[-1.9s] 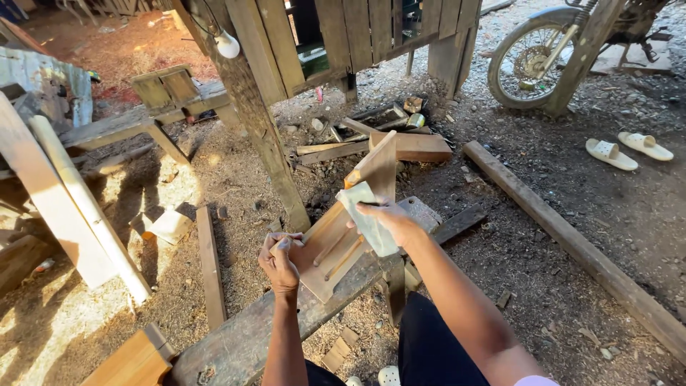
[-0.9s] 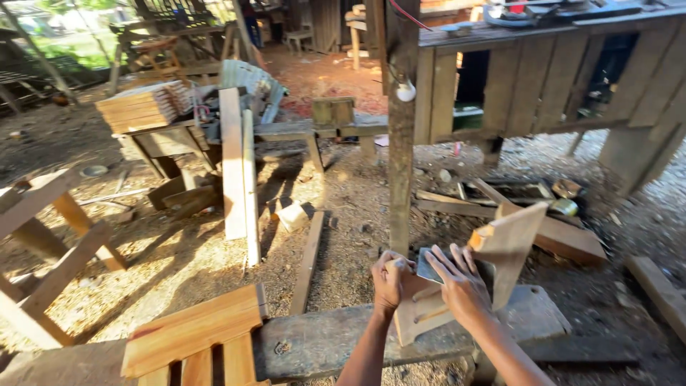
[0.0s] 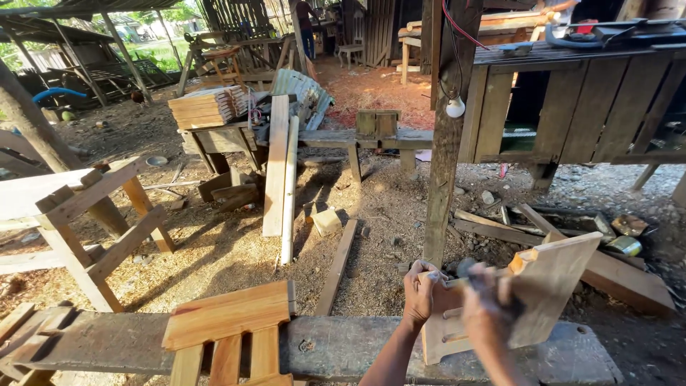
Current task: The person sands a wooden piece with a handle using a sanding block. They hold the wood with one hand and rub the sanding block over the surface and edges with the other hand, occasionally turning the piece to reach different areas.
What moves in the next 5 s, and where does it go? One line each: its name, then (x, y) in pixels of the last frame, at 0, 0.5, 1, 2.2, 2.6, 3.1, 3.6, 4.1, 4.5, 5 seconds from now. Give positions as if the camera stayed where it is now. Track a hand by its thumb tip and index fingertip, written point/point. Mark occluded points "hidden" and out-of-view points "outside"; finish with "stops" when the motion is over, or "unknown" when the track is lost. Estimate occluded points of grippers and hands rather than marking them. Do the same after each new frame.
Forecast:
gray sanding block: (485, 283) (501, 284) (499, 290) (495, 292) (472, 297) (499, 299) (500, 296) (494, 293) (491, 295) (484, 300)
right hand: (472, 290)/(474, 275) (473, 290)/(480, 277) (473, 289)/(486, 271) (495, 309)/(478, 271) (486, 312)/(457, 283) (509, 311)/(481, 283) (495, 304)/(492, 270) (474, 306)/(478, 276) (475, 308)/(478, 282) (486, 334)/(479, 284)

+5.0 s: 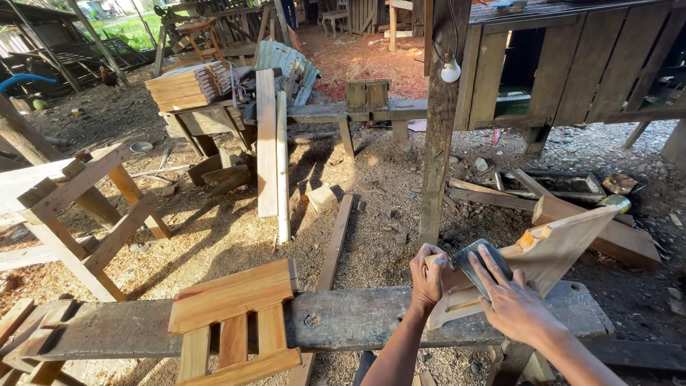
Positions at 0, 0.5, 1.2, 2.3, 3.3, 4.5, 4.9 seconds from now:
gray sanding block: (485, 270) (491, 269) (465, 273) (462, 255) (466, 249) (501, 234) (500, 234)
left hand: (441, 256)/(443, 259) (443, 257)/(445, 260) (441, 258)/(441, 261) (439, 255)/(432, 237) (437, 252)/(434, 238) (430, 246)/(428, 231) (430, 249)/(429, 235)
right hand: (487, 303)/(480, 255) (491, 299)/(483, 273) (456, 275)/(455, 257) (466, 262)/(463, 248) (469, 260)/(465, 241) (489, 237)/(488, 226) (486, 237)/(485, 230)

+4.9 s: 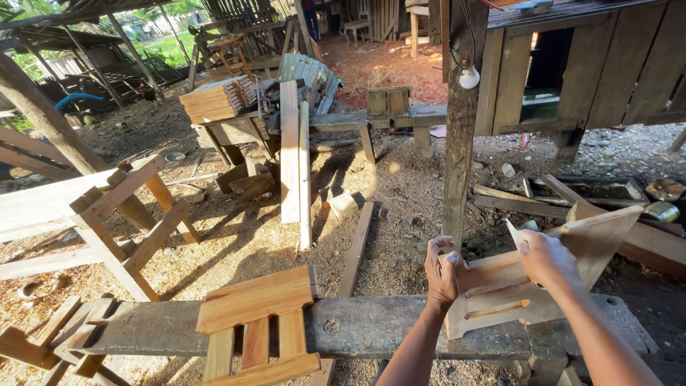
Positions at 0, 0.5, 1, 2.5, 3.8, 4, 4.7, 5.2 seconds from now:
slotted wooden panel: (538, 273) (527, 280) (528, 277) (522, 278) (519, 277) (521, 273) (525, 277) (517, 280)
gray sanding block: (527, 241) (522, 246) (512, 246) (517, 250) (461, 251) (464, 260) (465, 248) (522, 247)
left hand: (453, 255)/(452, 241) (447, 260)/(448, 248) (444, 257)/(444, 244) (436, 252)/(436, 261) (439, 254)/(441, 262) stops
right hand: (513, 245)/(511, 237) (515, 250)/(512, 249) (499, 249)/(496, 243) (505, 271)/(502, 248) (457, 262)/(457, 254) (459, 270)/(459, 262) (464, 264)/(465, 256) (541, 271)/(524, 249)

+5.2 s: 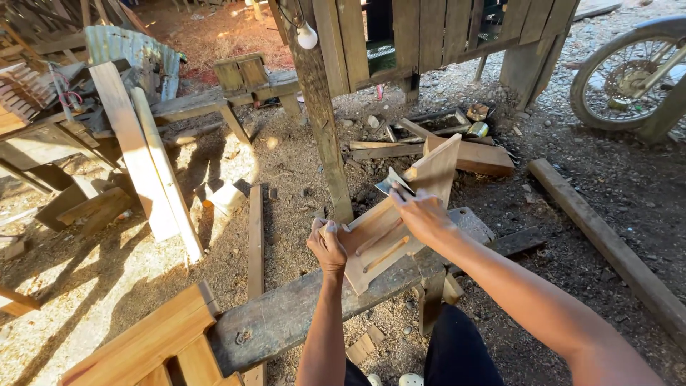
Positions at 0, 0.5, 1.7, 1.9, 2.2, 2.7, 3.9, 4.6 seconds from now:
gray sanding block: (397, 188) (395, 186) (364, 210) (369, 207) (386, 200) (378, 197) (357, 222) (391, 212)
right hand: (415, 203)/(398, 188) (407, 199)/(394, 185) (377, 226)/(362, 206) (372, 225)/(365, 208) (375, 223)/(372, 207) (376, 226)/(367, 204) (370, 234)/(361, 218) (392, 230)/(387, 214)

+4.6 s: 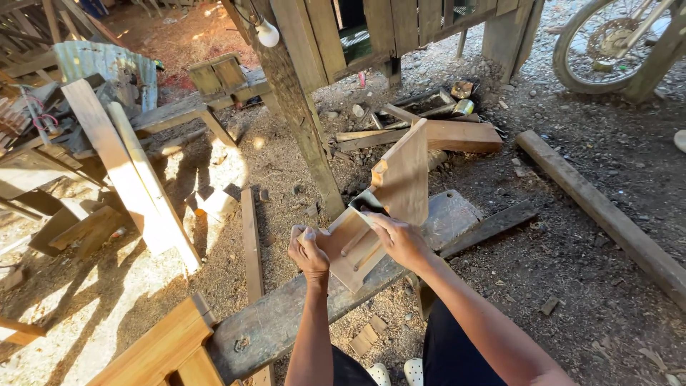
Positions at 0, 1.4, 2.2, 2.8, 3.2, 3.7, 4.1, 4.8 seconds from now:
gray sanding block: (370, 209) (360, 222) (380, 195) (386, 200) (378, 188) (391, 216) (384, 180) (382, 185)
right hand: (373, 228)/(366, 212) (357, 243)/(352, 233) (374, 216)/(371, 206) (386, 217)/(377, 201) (384, 207)/(367, 188) (382, 214)/(377, 194) (400, 189)/(365, 179) (383, 199)/(371, 190)

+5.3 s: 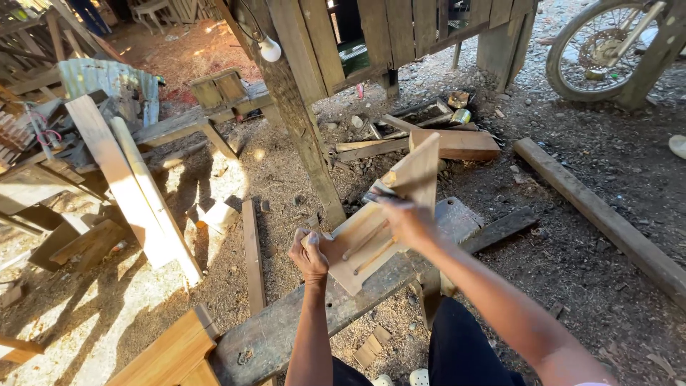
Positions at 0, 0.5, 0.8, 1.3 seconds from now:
gray sanding block: (384, 197) (347, 245) (353, 222) (335, 228)
left hand: (310, 233)/(314, 238) (310, 231)/(315, 236) (314, 223)/(326, 221) (314, 222)/(320, 229)
right hand: (387, 219)/(372, 203) (340, 246)/(333, 230) (350, 204)/(338, 212) (331, 206)/(318, 223)

